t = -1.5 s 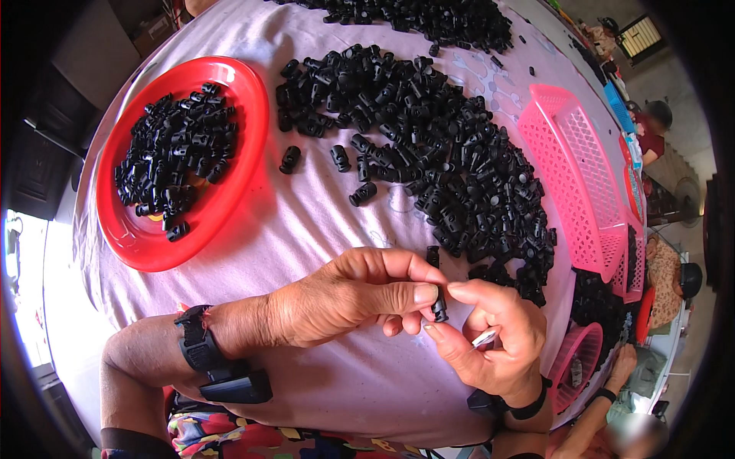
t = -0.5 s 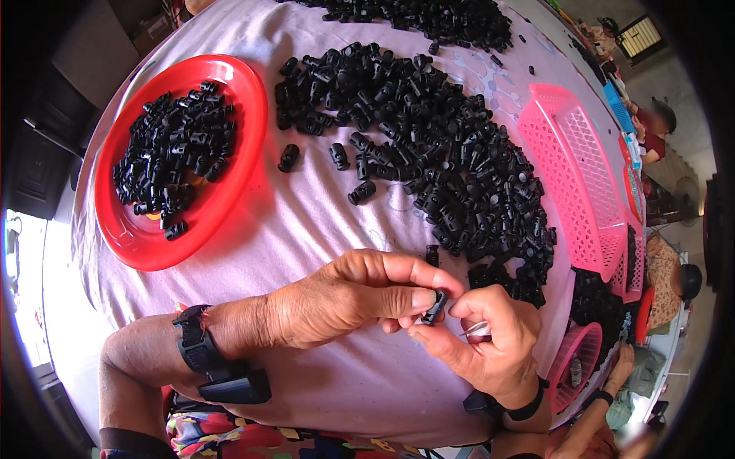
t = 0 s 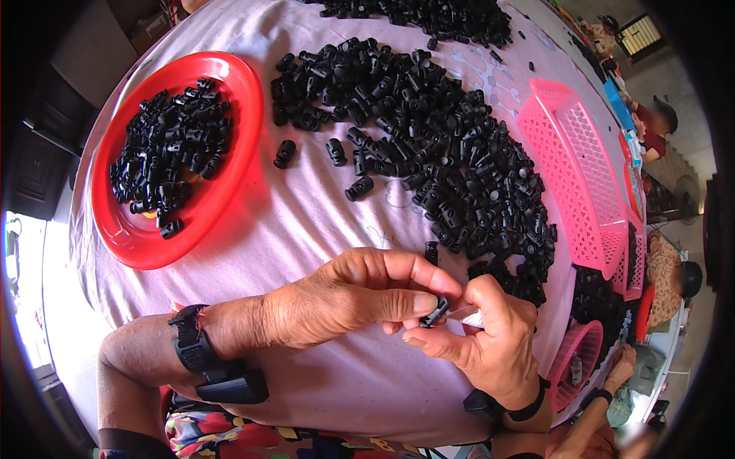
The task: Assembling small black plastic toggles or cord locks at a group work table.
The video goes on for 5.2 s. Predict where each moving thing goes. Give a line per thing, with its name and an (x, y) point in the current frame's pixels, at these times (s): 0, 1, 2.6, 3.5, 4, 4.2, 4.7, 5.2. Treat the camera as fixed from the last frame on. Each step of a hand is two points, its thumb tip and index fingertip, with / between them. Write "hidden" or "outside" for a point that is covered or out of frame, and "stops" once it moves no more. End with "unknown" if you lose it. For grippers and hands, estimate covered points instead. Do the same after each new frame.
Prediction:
small white-handled blade: (469, 318) (464, 318) (474, 320) (489, 333) (469, 360) (465, 370) (473, 319) (468, 316)
black plastic cord lock: (434, 311) (434, 312) (435, 312) (441, 298) (437, 293) (437, 294) (435, 306) (436, 309)
left hand: (427, 304)/(451, 291) (428, 309)/(449, 297) (429, 305)/(450, 291) (424, 282)/(443, 282) (424, 287)/(446, 282) (425, 294)/(447, 289) (428, 299)/(452, 289) (427, 305)/(448, 296)
right hand: (410, 336)/(460, 310) (405, 332)/(462, 315) (413, 335)/(465, 306) (439, 321)/(457, 295) (444, 312)/(454, 293) (438, 320)/(445, 308) (410, 332)/(465, 310) (407, 335)/(462, 308)

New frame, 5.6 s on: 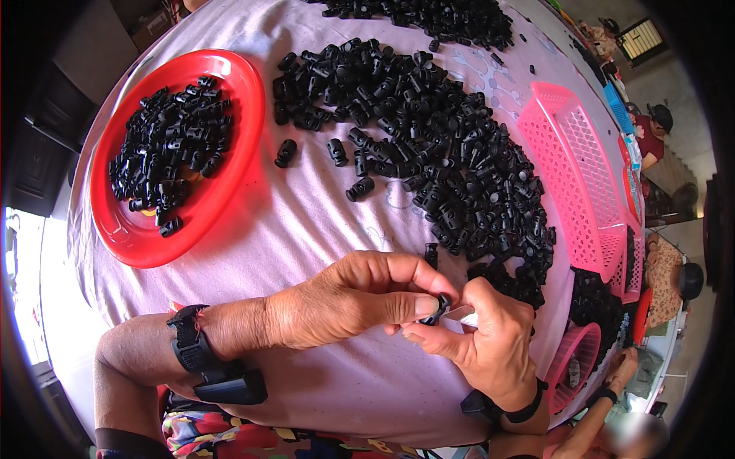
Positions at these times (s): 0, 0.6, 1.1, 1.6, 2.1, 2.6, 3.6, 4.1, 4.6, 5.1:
small white-handled blade: (464, 317) (462, 319) (464, 318) (477, 339) (481, 342) (478, 340) (489, 286) (488, 307) (480, 324) (483, 319)
black plastic cord lock: (435, 310) (435, 310) (435, 307) (442, 297) (441, 301) (440, 298) hidden hidden hidden hidden
black plastic cord lock: (359, 188) (359, 188) (359, 188) (359, 188) (359, 188) (359, 188) (359, 188) (427, 260) (432, 302) (430, 299)
left hand: (427, 307)/(448, 298) (428, 305)/(448, 297) (428, 303)/(447, 293) (434, 310)/(449, 295) (423, 321)/(448, 297) (428, 320)/(448, 298) (337, 208)/(350, 171) (398, 262)/(406, 245) (418, 302)/(422, 290) (406, 308)/(427, 287)
right hand: (407, 331)/(460, 314) (407, 333)/(457, 316) (409, 330)/(458, 311) (423, 321)/(453, 281) (424, 328)/(454, 285) (423, 325)/(451, 286) (457, 278)/(476, 251) (454, 304)/(468, 266) (436, 311)/(443, 287) (439, 309)/(446, 282)

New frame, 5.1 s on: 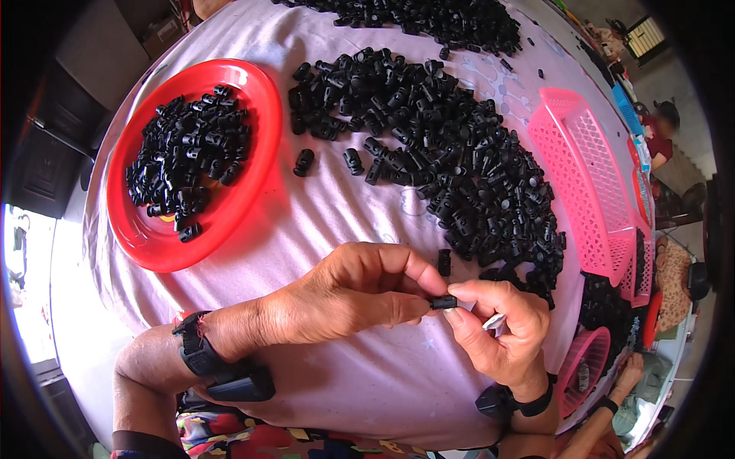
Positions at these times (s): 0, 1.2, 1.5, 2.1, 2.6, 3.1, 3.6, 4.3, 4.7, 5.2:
small white-handled blade: (494, 322) (487, 349) (477, 357) (469, 374) (478, 336) (471, 324) (471, 324) (470, 327) (466, 327) (464, 330)
black plastic cord lock: (443, 303) (441, 310) (441, 313) (440, 313) (439, 317) stops
left hand: (420, 312)/(441, 291) (425, 313)/(444, 286) (427, 316)/(447, 294) (430, 311)/(450, 295) (432, 313)/(452, 297) (432, 319)/(457, 303) (436, 316)/(460, 303) (435, 319)/(459, 306) stops
right hand: (451, 313)/(458, 287) (443, 323)/(456, 302) (438, 328)/(449, 306) (439, 350)/(450, 320) (417, 339)/(463, 320) (412, 345)/(462, 316) (408, 349)/(467, 317) (407, 348)/(469, 321) (409, 343)/(469, 327) (404, 348)/(468, 323)

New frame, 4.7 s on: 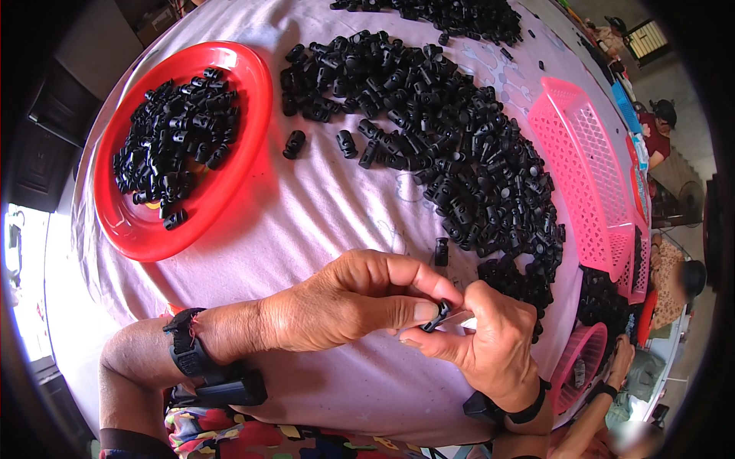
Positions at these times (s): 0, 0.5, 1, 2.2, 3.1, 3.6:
small white-handled blade: (464, 320) (462, 324) (481, 340) (486, 330) (472, 322) (470, 320)
black plastic cord lock: (436, 316) (435, 315) (441, 301) (438, 307) (438, 317) (438, 316)
left hand: (431, 314)/(457, 299) (432, 311)/(453, 300) (430, 290)/(448, 282) (426, 310)/(445, 289) (431, 315)/(450, 299) (432, 314)/(449, 298)
right hand: (404, 337)/(467, 320) (399, 343)/(465, 317) (435, 319)/(458, 299) (420, 333)/(464, 304) (407, 344)/(470, 314) (405, 346)/(471, 314)

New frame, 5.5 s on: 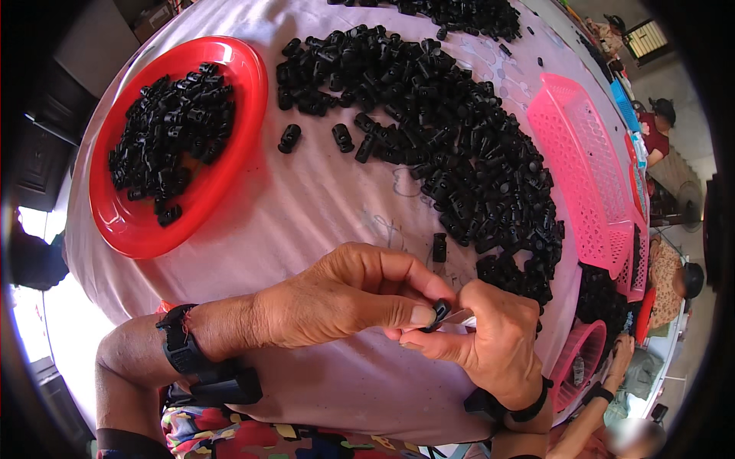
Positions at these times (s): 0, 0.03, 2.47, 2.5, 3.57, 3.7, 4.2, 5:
small white-handled blade: (464, 319) (464, 319) (495, 339) (492, 337) (487, 346) (481, 328) (472, 314) (467, 315)
black plastic cord lock: hidden hidden (442, 295) (441, 294) (434, 296) (436, 304) (436, 312) (435, 312)
left hand: (425, 312)/(444, 296) (425, 312)/(444, 296) (423, 300)/(446, 282) (423, 299)/(445, 282) (427, 292)/(453, 281) (428, 294)/(454, 282) unknown
right hand: (404, 343)/(467, 317) (404, 342)/(467, 318) (448, 313)/(464, 290) (446, 313)/(463, 288) (426, 327)/(459, 315) (412, 335)/(468, 314) (408, 336)/(461, 307) (404, 334)/(463, 315)

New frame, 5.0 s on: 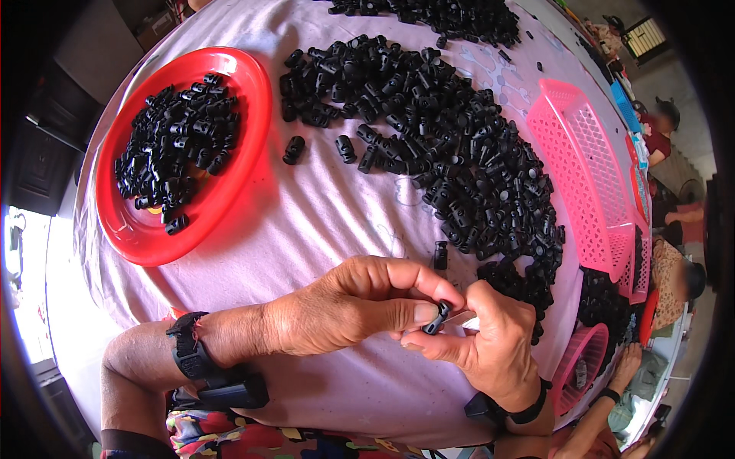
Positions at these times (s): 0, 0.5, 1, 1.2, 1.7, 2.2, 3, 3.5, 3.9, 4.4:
small white-handled blade: (467, 320) (468, 321) (468, 321) (465, 326) (478, 342) (481, 343) (486, 344) (470, 319) stops
right hand: (406, 340)/(464, 321) (405, 343)/(468, 316) (406, 341)/(464, 320) (406, 340)/(461, 321) (425, 327)/(454, 280) (428, 333)/(451, 292) (428, 329)/(459, 290) (407, 338)/(463, 311) (405, 339)/(467, 313) (405, 339)/(468, 314)

